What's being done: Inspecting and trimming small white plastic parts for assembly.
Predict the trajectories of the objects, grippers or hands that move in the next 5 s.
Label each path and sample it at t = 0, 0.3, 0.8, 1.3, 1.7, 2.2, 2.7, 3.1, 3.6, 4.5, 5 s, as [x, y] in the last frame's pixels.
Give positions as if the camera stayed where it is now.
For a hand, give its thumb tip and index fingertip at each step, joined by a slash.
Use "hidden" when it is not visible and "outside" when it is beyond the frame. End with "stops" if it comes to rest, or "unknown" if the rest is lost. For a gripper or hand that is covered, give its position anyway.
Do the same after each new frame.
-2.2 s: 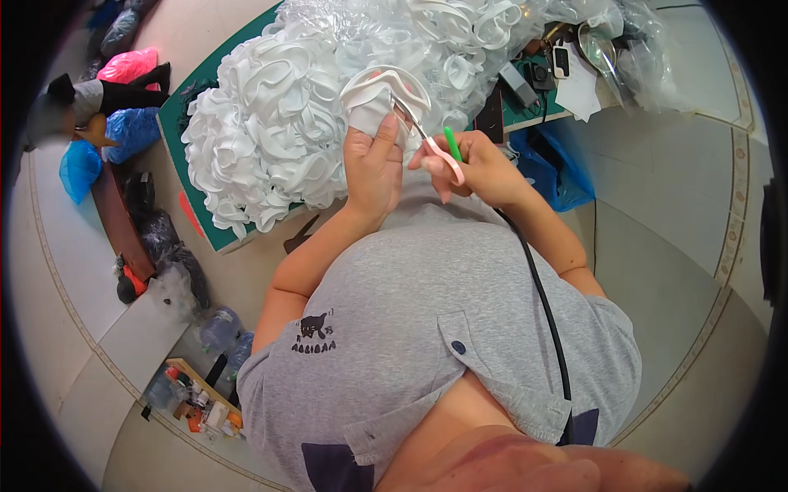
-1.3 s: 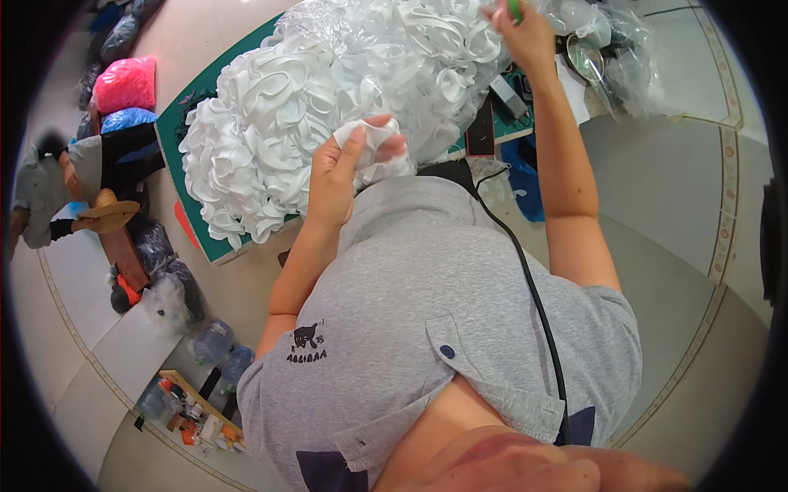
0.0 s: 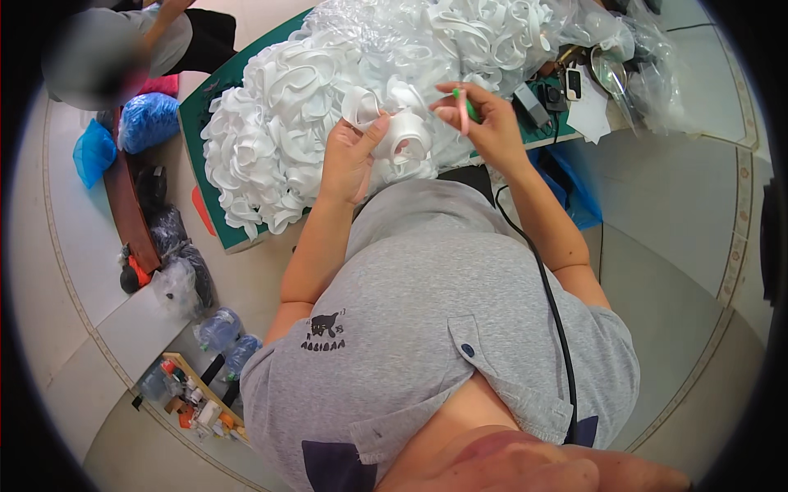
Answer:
pink-handled scissors: [463, 112] [446, 126] [526, 101] [565, 44] [555, 31] [505, 139] [506, 133] [507, 124] stops
green-handled pick tool: [467, 106] [446, 115] [532, 76] [522, 111] [516, 127] [512, 140] [500, 112] [444, 111] [519, 97] [604, 84] [593, 94]
white looped piece: [394, 128] [404, 135] [361, 110] [352, 168] hidden hidden hidden hidden hidden hidden hidden
white looped piece: hidden hidden hidden hidden hidden [366, 128] [376, 110] [395, 103] [406, 112] [364, 108] [412, 142]
thin white scrap strip: hidden hidden hidden hidden hidden hidden hidden hidden hidden [509, 51] [505, 86]
left hand: [380, 117]/[381, 108] [389, 116]/[394, 107] [323, 108]/[320, 105] [339, 150]/[352, 152] [352, 149]/[352, 146] [352, 135]/[349, 113] [370, 128]/[319, 81] [360, 112]/[360, 76] [387, 124]/[390, 96] [314, 133]/[320, 107] [368, 137]/[393, 122]
right hand: [439, 115]/[440, 93] [424, 132]/[423, 109] [505, 79]/[509, 67] [553, 28]/[553, 25] [550, 22]/[558, 25] [498, 136]/[517, 139] [483, 117]/[488, 115] [424, 127]/[430, 112] [514, 83]/[478, 109] [570, 54]/[569, 50] [566, 72]/[562, 66]

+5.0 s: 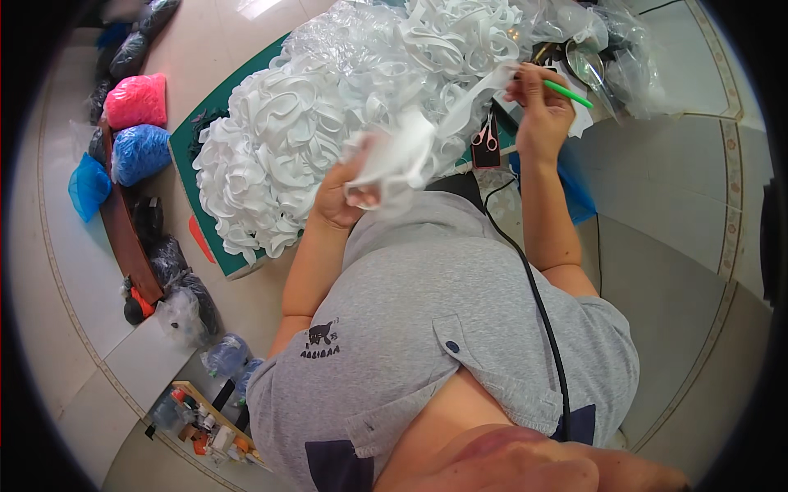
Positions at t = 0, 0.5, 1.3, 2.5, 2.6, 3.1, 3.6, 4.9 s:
green-handled pick tool: [565, 92] [565, 157] [455, 163] [614, 95] [583, 58] [503, 33] [579, 167] [479, 142]
white looped piece: [394, 160] [328, 142] [358, 151] [560, 63] [540, 32] hidden hidden hidden
crumpled white scrap: hidden hidden hidden [301, 171] [306, 180] [383, 191] [527, 145] hidden
thin white scrap strip: [478, 96] [534, 183] hidden hidden hidden hidden hidden hidden
left hand: [351, 159]/[374, 143] [314, 152]/[323, 123] [381, 149]/[379, 138] [283, 157]/[290, 138] [297, 169]/[303, 152] [367, 213]/[374, 196] [379, 140]/[373, 131] [334, 140]/[349, 145]
right hand: [536, 73]/[531, 68] [550, 163]/[552, 164] [419, 152]/[414, 143] [603, 52]/[608, 49] [569, 25]/[574, 21] [480, 41]/[476, 27] [548, 158]/[550, 151] [430, 123]/[431, 117]

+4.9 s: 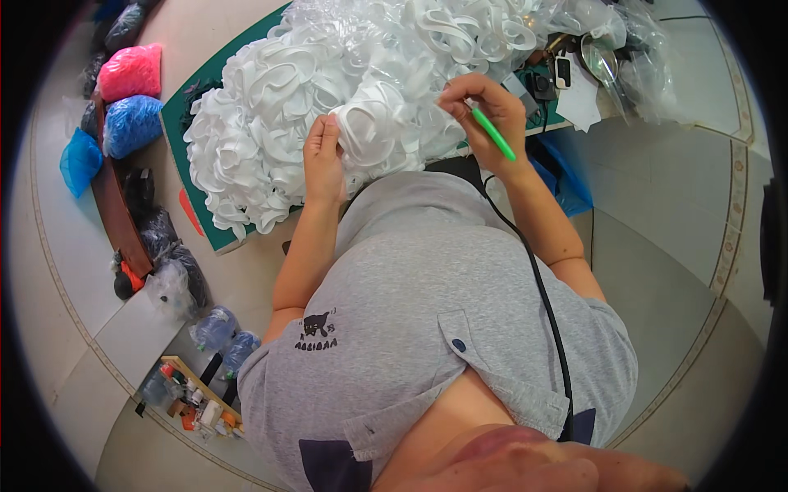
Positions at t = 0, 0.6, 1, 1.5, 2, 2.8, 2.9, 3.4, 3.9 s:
green-handled pick tool: [491, 132] [481, 147] [416, 144] [555, 137] [510, 154] [421, 127] [444, 101] [476, 77] [431, 132]
white looped piece: [369, 127] [371, 129] [384, 126] [364, 120] [373, 127] [384, 108] [398, 97] [405, 92] [389, 119]
left hand: [333, 116]/[349, 122] [342, 117]/[355, 122] [367, 111]/[376, 114] [326, 116]/[340, 111] [348, 126]/[360, 122] [394, 142]/[382, 98] [383, 135]/[375, 103] [324, 135]/[330, 122] [390, 138]/[390, 130]
right hand: [440, 106]/[442, 100] [439, 132]/[441, 126] [390, 129]/[397, 120] [535, 119]/[539, 122] [479, 143]/[484, 135] [394, 106]/[407, 100] [409, 87]/[422, 86] [424, 73]/[423, 74] [394, 117]/[410, 98]

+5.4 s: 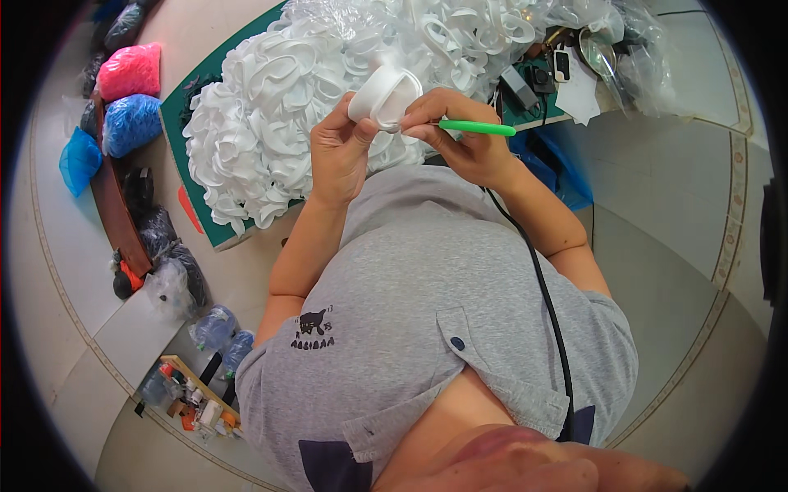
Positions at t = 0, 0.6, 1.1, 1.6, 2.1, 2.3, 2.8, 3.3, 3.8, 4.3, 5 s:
green-handled pick tool: [475, 127] [605, 51] [628, 91] [577, 127] [536, 111] [495, 96] [468, 84] [461, 108] [452, 135] [564, 11] [617, 109]
white looped piece: [385, 97] [387, 123] [411, 101] [409, 40] hidden hidden hidden hidden hidden hidden hidden
white looped piece: hidden hidden hidden hidden hidden [373, 120] [379, 116] [367, 109] [364, 111] [384, 127] [393, 105]
thin white scrap strip: hidden hidden hidden hidden hidden hidden hidden hidden hidden [461, 38] [516, 120]
left hand: [370, 122]/[376, 98] [346, 159]/[363, 151] [377, 100]/[400, 118] [373, 38]/[397, 27] [366, 121]/[358, 106] [376, 129]/[370, 114] [378, 150]/[364, 94] [367, 143]/[361, 113] [372, 150]/[367, 118] [361, 195]/[372, 161] [347, 81]/[360, 85]
right hand: [414, 133]/[411, 122] [561, 19]/[549, 17] [597, 55]/[585, 48] [554, 137]/[557, 141] [510, 117]/[508, 121] [468, 108]/[465, 110] [424, 110]/[412, 113] [409, 133]/[405, 128] [402, 147]/[396, 140] outside [606, 133]/[601, 134]

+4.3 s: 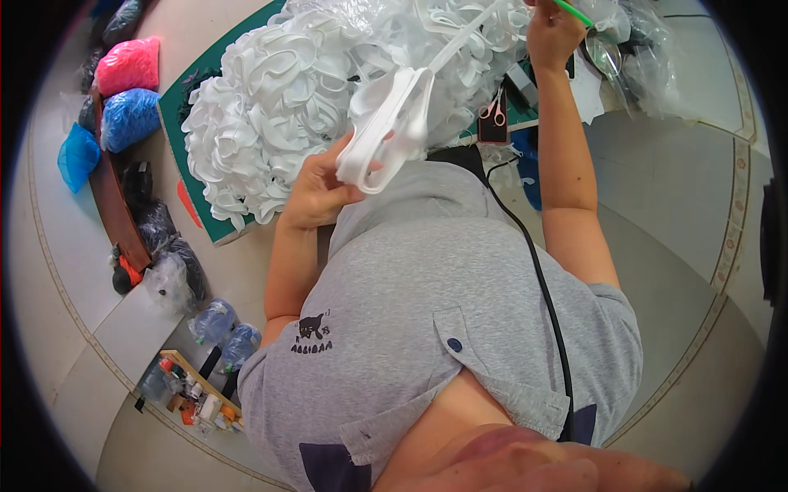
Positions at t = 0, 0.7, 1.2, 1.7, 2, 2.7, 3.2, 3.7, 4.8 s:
green-handled pick tool: [571, 11] [623, 114] [568, 130] [441, 165] [417, 165] [483, 160] [432, 161] [544, 156] [448, 149]
white looped piece: [387, 127] [396, 105] [371, 134] [381, 142] [374, 157] [383, 142] [382, 153] [344, 134] hidden
white looped piece: hidden hidden hidden hidden hidden hidden hidden [392, 133] [373, 138]
thin white scrap strip: [465, 36] [521, 121] [520, 142] hidden hidden hidden hidden hidden hidden
left hand: [363, 196]/[374, 161] [348, 79]/[362, 84] [357, 112]/[372, 109] [378, 120]/[396, 106] [381, 125]/[400, 110] [380, 116]/[399, 111] [384, 114]/[403, 117] [318, 121]/[332, 121] [357, 116]/[362, 112]
right hand: outside [611, 138]/[607, 138] [552, 137]/[555, 143] [423, 125]/[414, 110] [411, 139]/[387, 126] [454, 121]/[440, 105] [426, 131]/[403, 119] [524, 148]/[520, 137] [396, 142]/[394, 128]

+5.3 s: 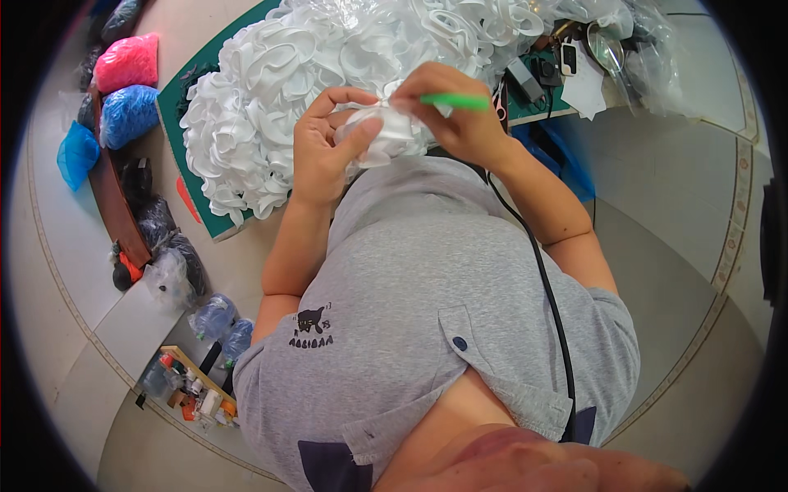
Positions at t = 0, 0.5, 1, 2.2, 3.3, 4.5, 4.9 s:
green-handled pick tool: [452, 101] [452, 144] [427, 160] [521, 57] [563, 67] [450, 103] [441, 111]
white looped piece: [385, 129] [395, 129] [388, 126] [435, 58] [515, 50] hidden hidden
white looped piece: hidden hidden hidden hidden [350, 105] [383, 130] [391, 137]
left hand: [372, 127]/[370, 100] [385, 117]/[389, 90] [380, 102]/[384, 94] [405, 94]/[401, 76] [301, 101]/[309, 96] [366, 134]/[370, 96] [372, 113]/[386, 109]
right hand: [403, 114]/[399, 98] [430, 121]/[426, 111] [412, 135]/[393, 127] [481, 44]/[488, 38] [537, 33]/[535, 35] [409, 110]/[407, 88] [408, 124]/[408, 108]

